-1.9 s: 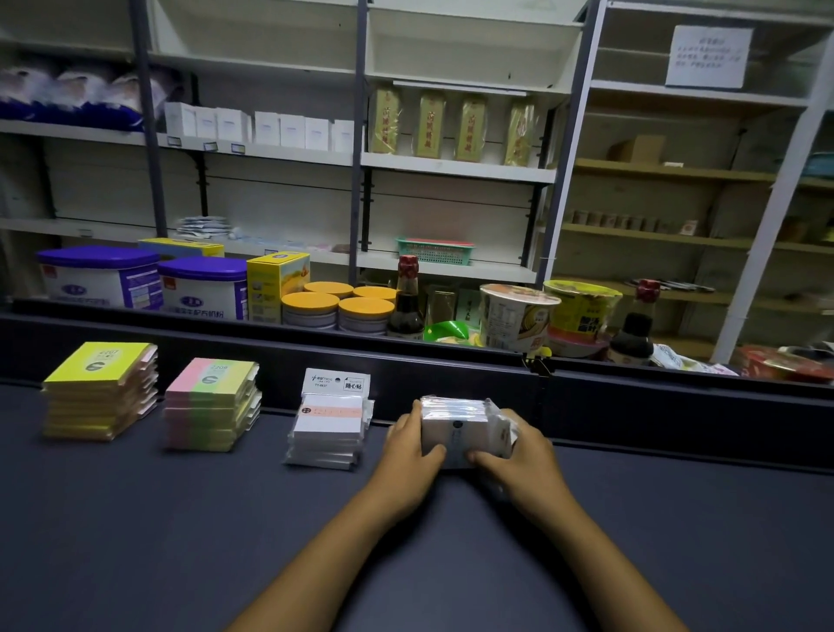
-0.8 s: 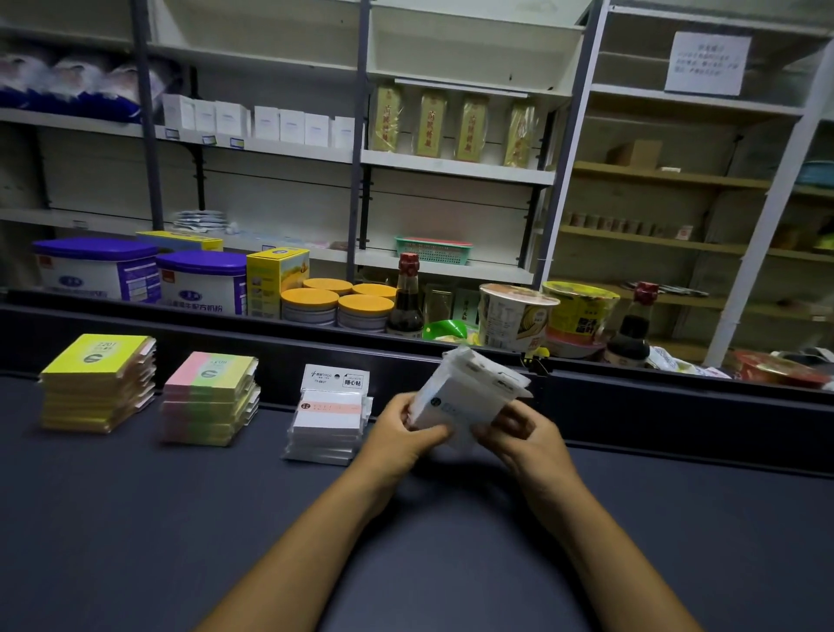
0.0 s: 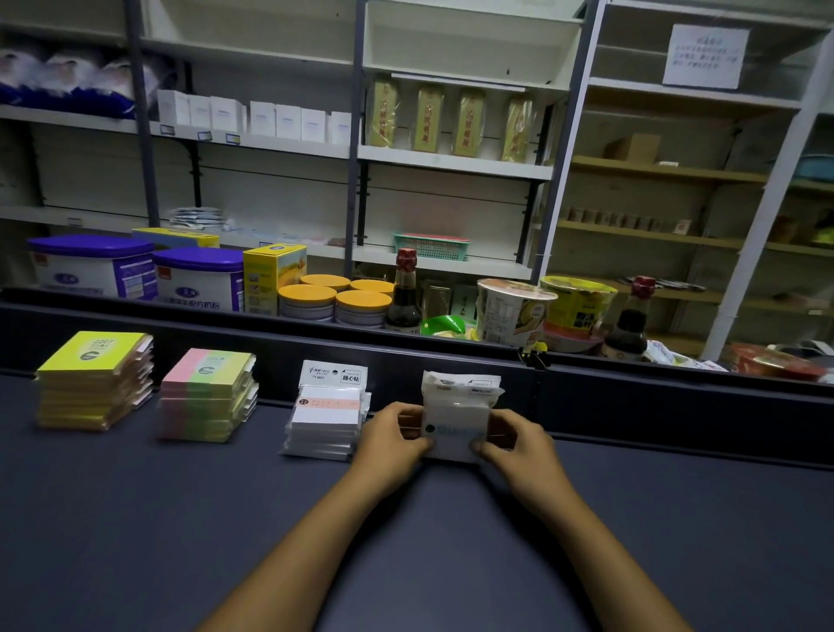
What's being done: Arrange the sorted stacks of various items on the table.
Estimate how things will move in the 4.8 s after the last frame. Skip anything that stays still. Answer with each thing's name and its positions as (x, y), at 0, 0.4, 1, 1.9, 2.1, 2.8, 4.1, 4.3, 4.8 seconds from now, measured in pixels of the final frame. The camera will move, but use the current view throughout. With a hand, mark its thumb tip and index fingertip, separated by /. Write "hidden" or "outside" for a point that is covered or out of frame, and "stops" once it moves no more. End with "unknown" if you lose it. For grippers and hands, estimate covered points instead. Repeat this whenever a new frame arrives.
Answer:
stack of white sticky note packs with pink stripe: (326, 413) (326, 413) (326, 413) (326, 411) (328, 410) (333, 393) (335, 402) (336, 401) (345, 403)
left hand: (428, 442)/(423, 414) (432, 432)/(424, 410) (448, 425)/(438, 450) (306, 396)/(299, 399) (312, 396)/(307, 397) (308, 418)/(316, 374) (316, 401)/(298, 346) (314, 400)/(305, 353) (313, 416)/(317, 362)
right hand: (473, 444)/(474, 414) (476, 437)/(476, 417) (488, 434)/(489, 461) (347, 394)/(365, 407) (344, 400)/(360, 413) (346, 423)/(350, 380) (341, 417)/(376, 357) (343, 412)/(360, 362) (352, 425)/(362, 380)

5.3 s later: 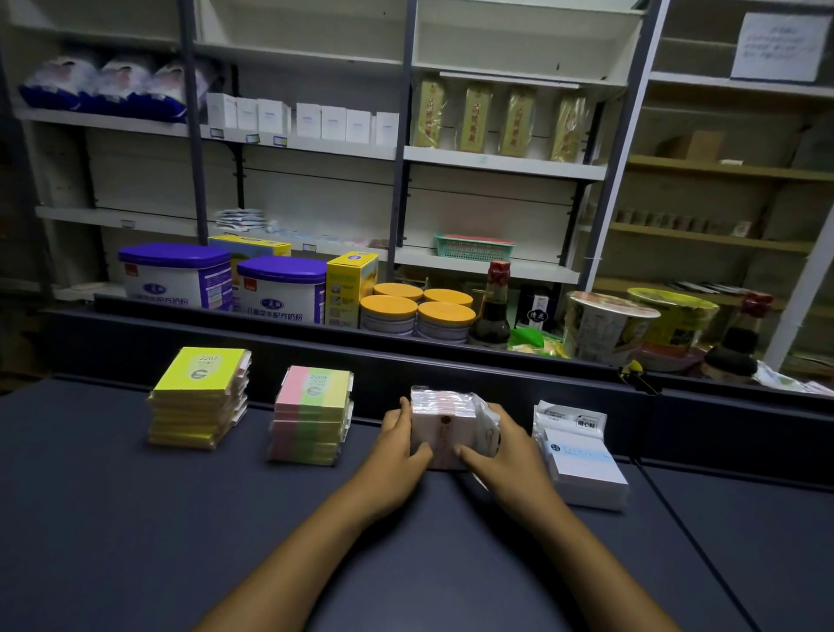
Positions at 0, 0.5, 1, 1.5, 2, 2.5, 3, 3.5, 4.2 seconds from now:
stack of white sticky note packs with pink stripe: (451, 429) (452, 397) (447, 425) (446, 432) (431, 428) stops
left hand: (428, 437)/(410, 389) (429, 422)/(411, 391) (429, 422)/(414, 458) (432, 423)/(400, 465) (308, 407)/(314, 405) (292, 386)/(292, 406) (299, 437)/(300, 377) (306, 431)/(316, 390) (309, 450)/(293, 371)
right hand: (455, 449)/(462, 399) (457, 423)/(471, 407) (465, 425)/(461, 439) (464, 422)/(467, 456) (423, 408)/(429, 388) (324, 379)/(334, 418) (322, 457)/(328, 394) (308, 445)/(313, 386) (322, 457)/(355, 377)

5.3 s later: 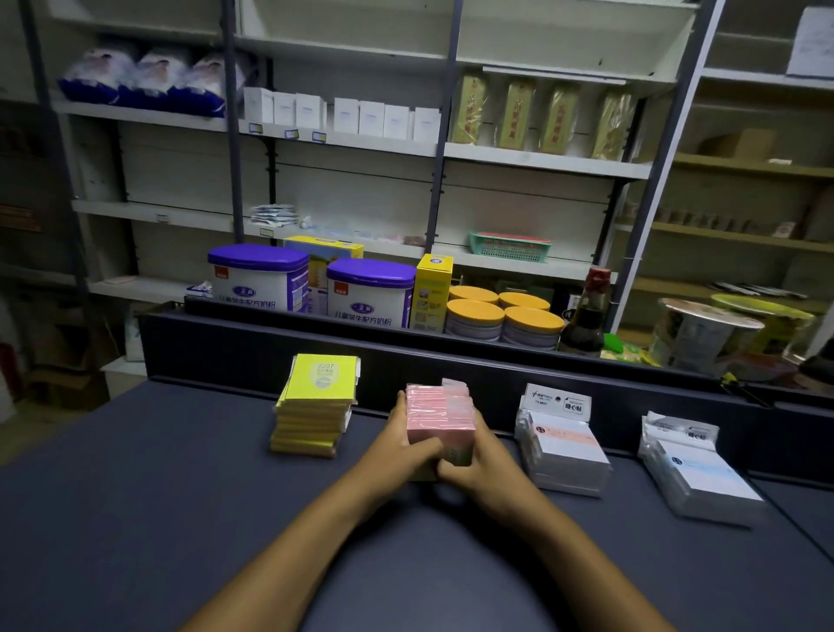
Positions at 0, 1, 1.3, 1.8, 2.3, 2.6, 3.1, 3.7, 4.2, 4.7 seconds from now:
stack of pink, green and yellow sticky note packs: (439, 425) (447, 407) (447, 403) (437, 428) (446, 406) (444, 414) stops
left hand: (437, 449)/(415, 392) (448, 427)/(409, 374) (448, 436)/(421, 381) (431, 461)/(416, 410) (431, 424)/(423, 408) (435, 397)/(417, 435) (430, 395)/(410, 441) (430, 415)/(419, 379) (433, 444)/(416, 395) (425, 461)/(410, 403)
right hand: (436, 466)/(439, 403) (444, 435)/(479, 376) (450, 442)/(468, 387) (448, 471)/(454, 396) (453, 427)/(454, 407) (459, 402)/(459, 428) (461, 393)/(460, 445) (450, 422)/(466, 379) (444, 458)/(466, 408) (447, 459)/(471, 414)

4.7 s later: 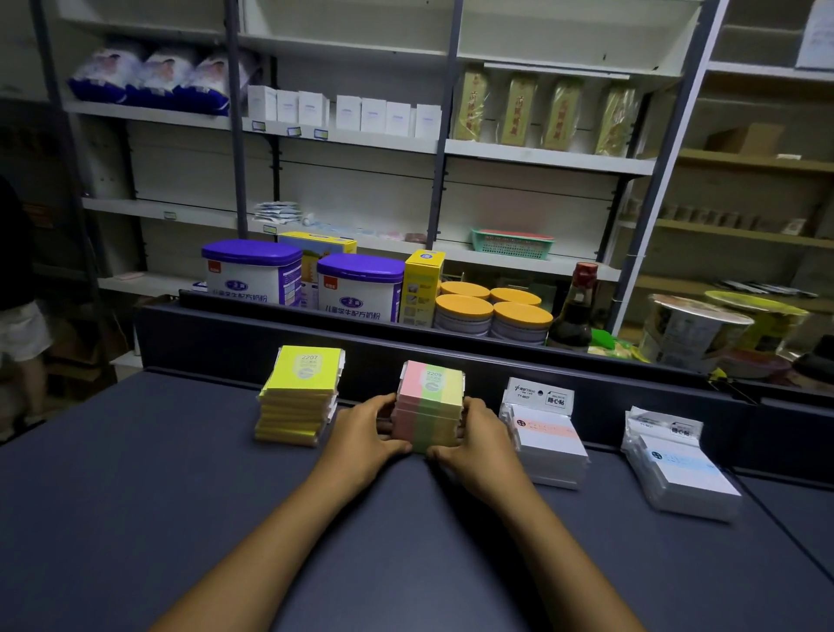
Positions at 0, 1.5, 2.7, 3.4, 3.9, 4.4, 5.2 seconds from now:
left hand: (406, 452)/(394, 396) (285, 364)/(284, 396) (299, 417)/(305, 371) (302, 415)/(314, 377) (301, 413)/(311, 378) (299, 414)/(310, 380) (288, 410)/(275, 325)
right hand: (427, 450)/(453, 407) (310, 371)/(312, 397) (286, 421)/(294, 365) (291, 424)/(318, 371) (294, 423)/(315, 370) (288, 418)/(305, 369) (279, 419)/(318, 362)

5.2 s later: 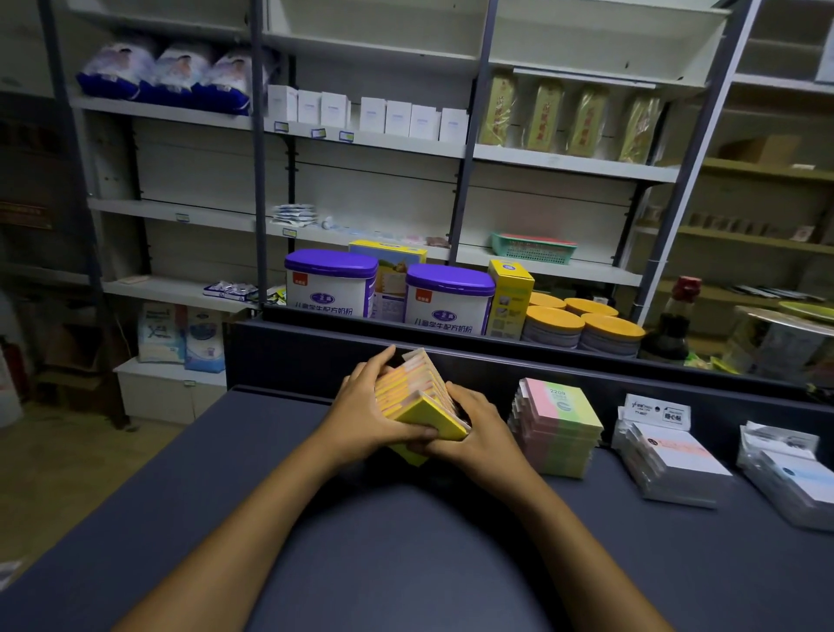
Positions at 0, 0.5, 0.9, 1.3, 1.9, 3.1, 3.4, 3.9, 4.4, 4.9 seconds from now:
stack of yellow sticky note packs: (421, 404) (426, 411) (424, 412) (423, 417) (420, 416) (426, 406) (427, 406) (418, 385) (421, 405) (417, 421)
left hand: (435, 435)/(396, 343) (434, 437)/(397, 360) (423, 443)/(394, 367) (425, 446)/(412, 379) (419, 445)/(405, 373) (431, 430)/(425, 384) (430, 430)/(430, 390) (421, 393)/(405, 367) (409, 448)/(405, 389) (395, 463)/(398, 402)
right hand: (416, 443)/(438, 381) (415, 454)/(448, 382) (414, 443)/(418, 401) (416, 458)/(432, 395) (406, 448)/(424, 388) (420, 437)/(430, 382) (419, 437)/(430, 380) (416, 415)/(449, 368) (437, 454)/(448, 378) (426, 467)/(428, 388)

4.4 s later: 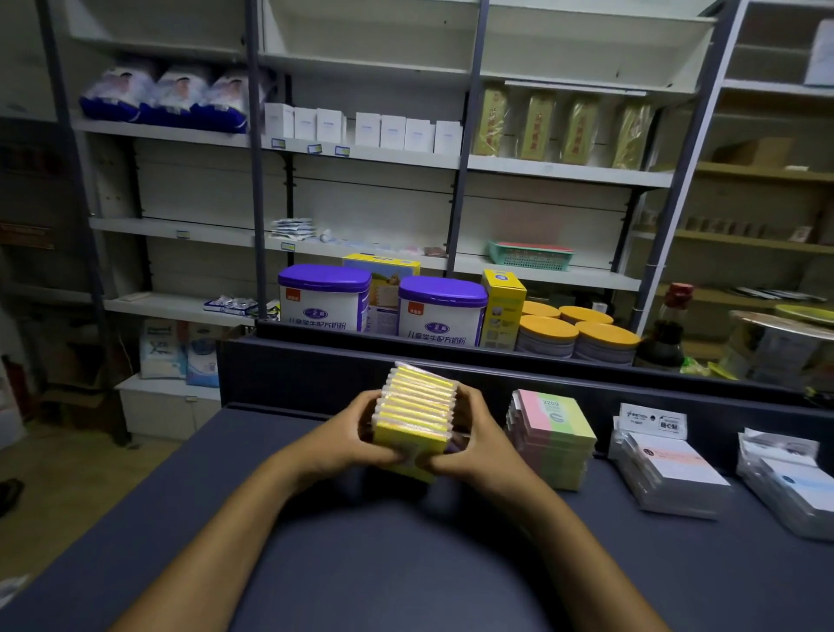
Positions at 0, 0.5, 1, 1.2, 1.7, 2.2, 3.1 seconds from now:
left hand: (400, 464)/(398, 403) (387, 480)/(391, 416) (401, 395)/(388, 436) (400, 390)/(386, 436) (398, 388)/(380, 438) (399, 433)/(394, 387) (387, 468)/(388, 402)
right hand: (429, 469)/(440, 392) (419, 483)/(420, 402) (430, 405)/(424, 447) (432, 402)/(423, 447) (430, 398)/(426, 439) (417, 440)/(444, 377) (423, 471)/(439, 416)

